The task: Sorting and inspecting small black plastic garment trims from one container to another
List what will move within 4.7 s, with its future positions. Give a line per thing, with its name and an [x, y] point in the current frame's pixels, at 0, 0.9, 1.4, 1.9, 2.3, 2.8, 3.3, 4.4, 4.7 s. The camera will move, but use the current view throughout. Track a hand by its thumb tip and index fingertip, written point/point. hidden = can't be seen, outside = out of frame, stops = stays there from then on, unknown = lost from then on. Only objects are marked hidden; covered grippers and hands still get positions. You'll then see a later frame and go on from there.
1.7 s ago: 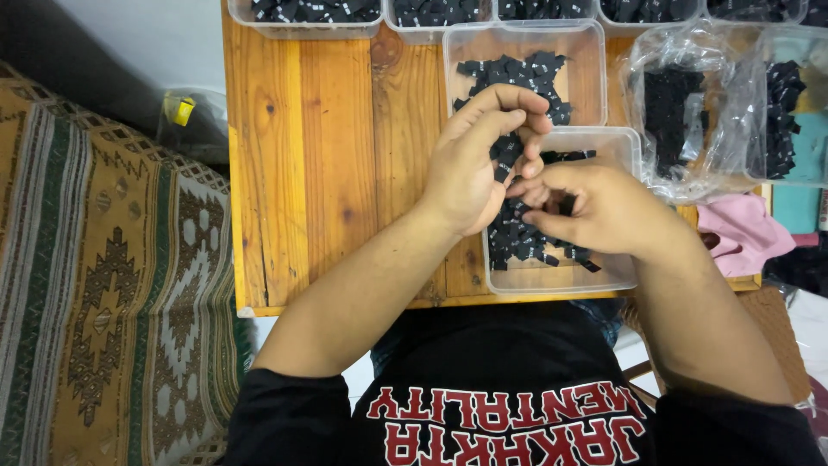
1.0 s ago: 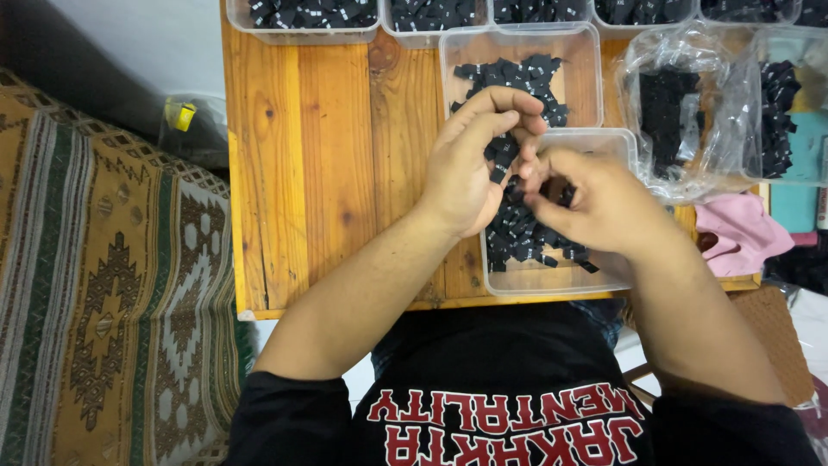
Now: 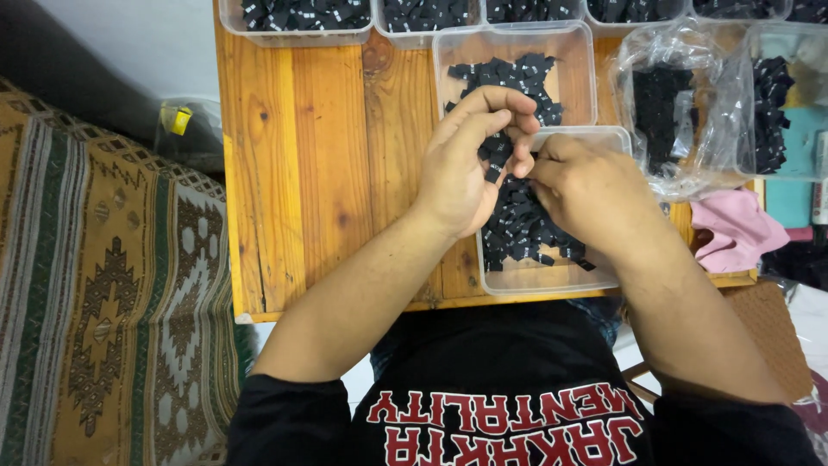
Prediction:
right hand: [532, 180]/[531, 170] [533, 177]/[557, 172] [536, 167]/[555, 164] [538, 175]/[540, 166] [515, 192]/[532, 186] [528, 215]/[500, 213] [522, 213]/[520, 182] [529, 156]/[529, 131] [579, 148]/[585, 148]

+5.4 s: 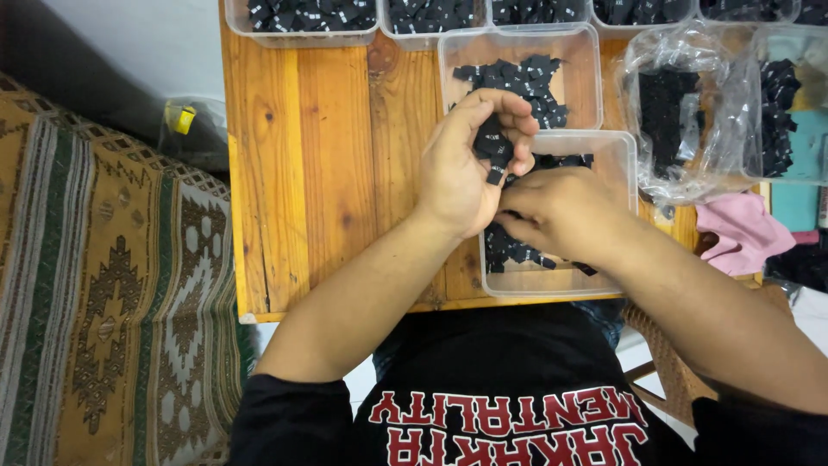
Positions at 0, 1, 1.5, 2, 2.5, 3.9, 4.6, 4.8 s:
bunch of black garment labels: [493, 146] [512, 137] [493, 149] stops
left hand: [488, 108]/[525, 108] [549, 140]/[554, 137] [508, 113]/[521, 123] [499, 106]/[513, 119] [498, 107]/[515, 117] [496, 107]/[514, 119] [482, 101]/[517, 118] [483, 103]/[516, 115]
right hand: [499, 215]/[502, 211] [568, 137]/[565, 127] [541, 213]/[535, 200] [531, 210]/[531, 206] [519, 255]/[496, 223] [524, 235]/[534, 231] [528, 181]/[537, 165] [518, 171]/[522, 145]

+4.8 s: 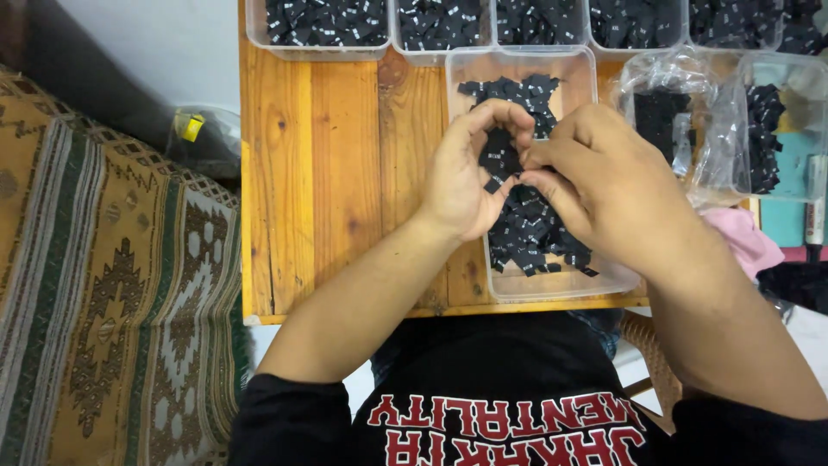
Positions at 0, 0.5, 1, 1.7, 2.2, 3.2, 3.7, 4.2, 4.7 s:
bunch of black garment labels: [498, 155] [497, 151] [483, 137] [470, 122] [492, 77] hidden hidden hidden hidden
left hand: [493, 113]/[524, 126] [497, 122]/[525, 127] [475, 91]/[503, 105] [436, 76]/[480, 85] [475, 17]/[532, 30] [537, 150]/[554, 152] [525, 143]/[537, 145] [544, 169]/[557, 164] [542, 167]/[555, 155]
right hand: [525, 178]/[529, 154] [514, 168]/[516, 159] [661, 358]/[675, 339] outside [764, 322]/[771, 262] [520, 242]/[510, 229] [515, 231]/[507, 234] [569, 191]/[569, 194] [577, 175]/[580, 185]

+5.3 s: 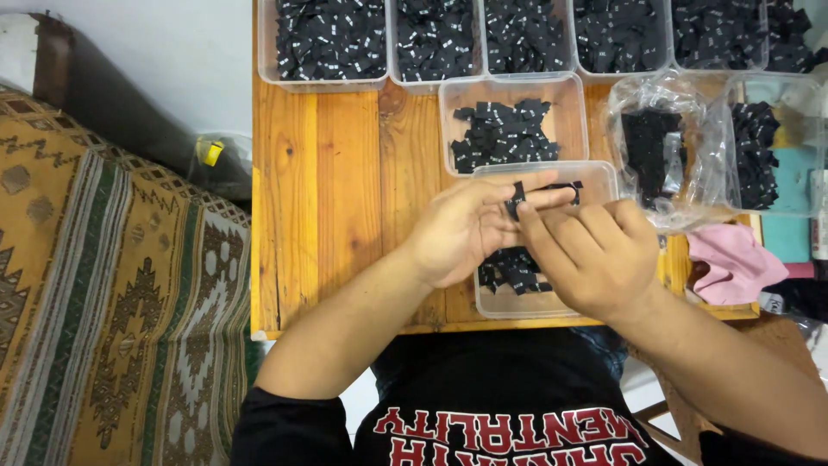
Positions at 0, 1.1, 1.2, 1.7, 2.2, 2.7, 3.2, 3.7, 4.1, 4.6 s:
bunch of black garment labels: [516, 201] [505, 187] [492, 179] [490, 169] [493, 171] [503, 185] [513, 188] [503, 178] [503, 178] [517, 199]
left hand: [512, 186]/[558, 177] [488, 169]/[534, 146] [478, 153]/[525, 141] [471, 147]/[520, 134] [476, 149]/[524, 136] [500, 162]/[538, 151] [517, 177]/[543, 156] [506, 171]/[525, 142] [506, 171]/[527, 143] [521, 186]/[549, 166]
right hand: [538, 225]/[529, 210] [547, 199]/[549, 180] [549, 202]/[549, 188] [517, 264]/[505, 261] [502, 276]/[505, 268] [547, 214]/[549, 198] [538, 223]/[539, 202] [509, 284]/[515, 272] [508, 261]/[502, 258] [545, 194]/[540, 179]

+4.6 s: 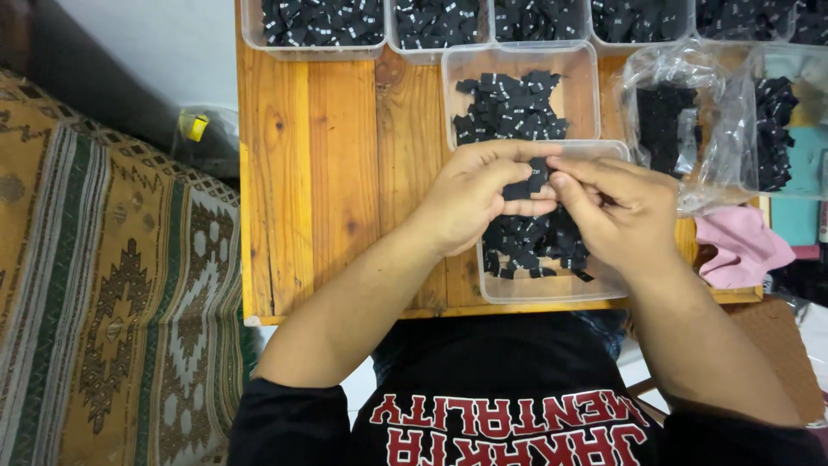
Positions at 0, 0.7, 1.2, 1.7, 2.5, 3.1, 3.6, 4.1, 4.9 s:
bunch of black garment labels: [525, 180] [518, 161] [517, 160] [517, 159] [508, 168] [509, 165] [508, 176] [502, 159] [500, 165]
small black garment label: hidden hidden hidden hidden [549, 190] [560, 170] [533, 170] [546, 175] [544, 180]
left hand: [530, 166]/[560, 145] [514, 145]/[542, 124] [514, 145]/[541, 123] [515, 145]/[543, 125] [518, 149]/[543, 136] [553, 175]/[550, 153] [520, 154]/[515, 149] [528, 169]/[530, 141] [522, 167]/[535, 141]
right hand: [556, 175]/[552, 159] [504, 257]/[515, 260] [506, 254]/[518, 257] [529, 228]/[536, 240] [554, 200]/[562, 156] [562, 172]/[560, 141] [590, 165]/[558, 143] [592, 172]/[555, 139] [582, 184]/[563, 117]

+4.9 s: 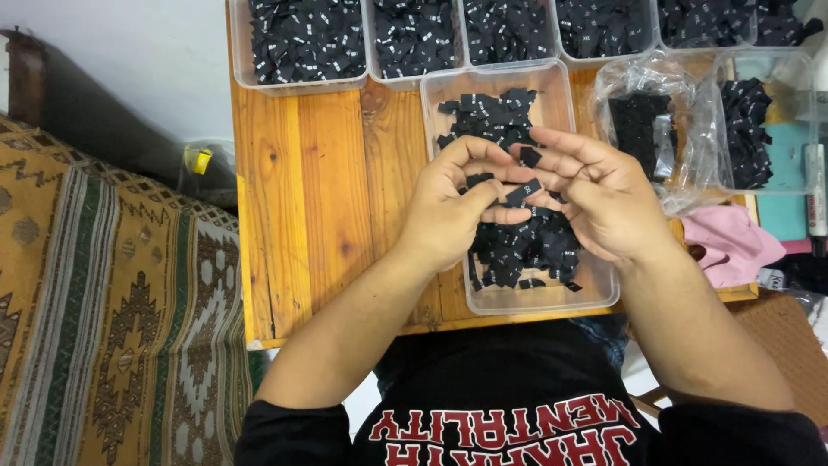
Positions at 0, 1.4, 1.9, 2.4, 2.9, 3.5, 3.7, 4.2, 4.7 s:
left hand: [499, 183]/[508, 158] [461, 146]/[486, 145] [469, 146]/[509, 151] [432, 136]/[488, 128] [445, 143]/[489, 132] [515, 177]/[515, 161] [492, 161]/[494, 164] [458, 144]/[476, 150] [450, 139]/[481, 148]
right hand: [561, 195]/[536, 133] [491, 187]/[462, 136] [516, 189]/[512, 161] [528, 204]/[530, 199] [523, 209]/[524, 202] [518, 190]/[522, 190] [516, 190]/[522, 198] [507, 219]/[509, 201] [516, 206]/[522, 194]

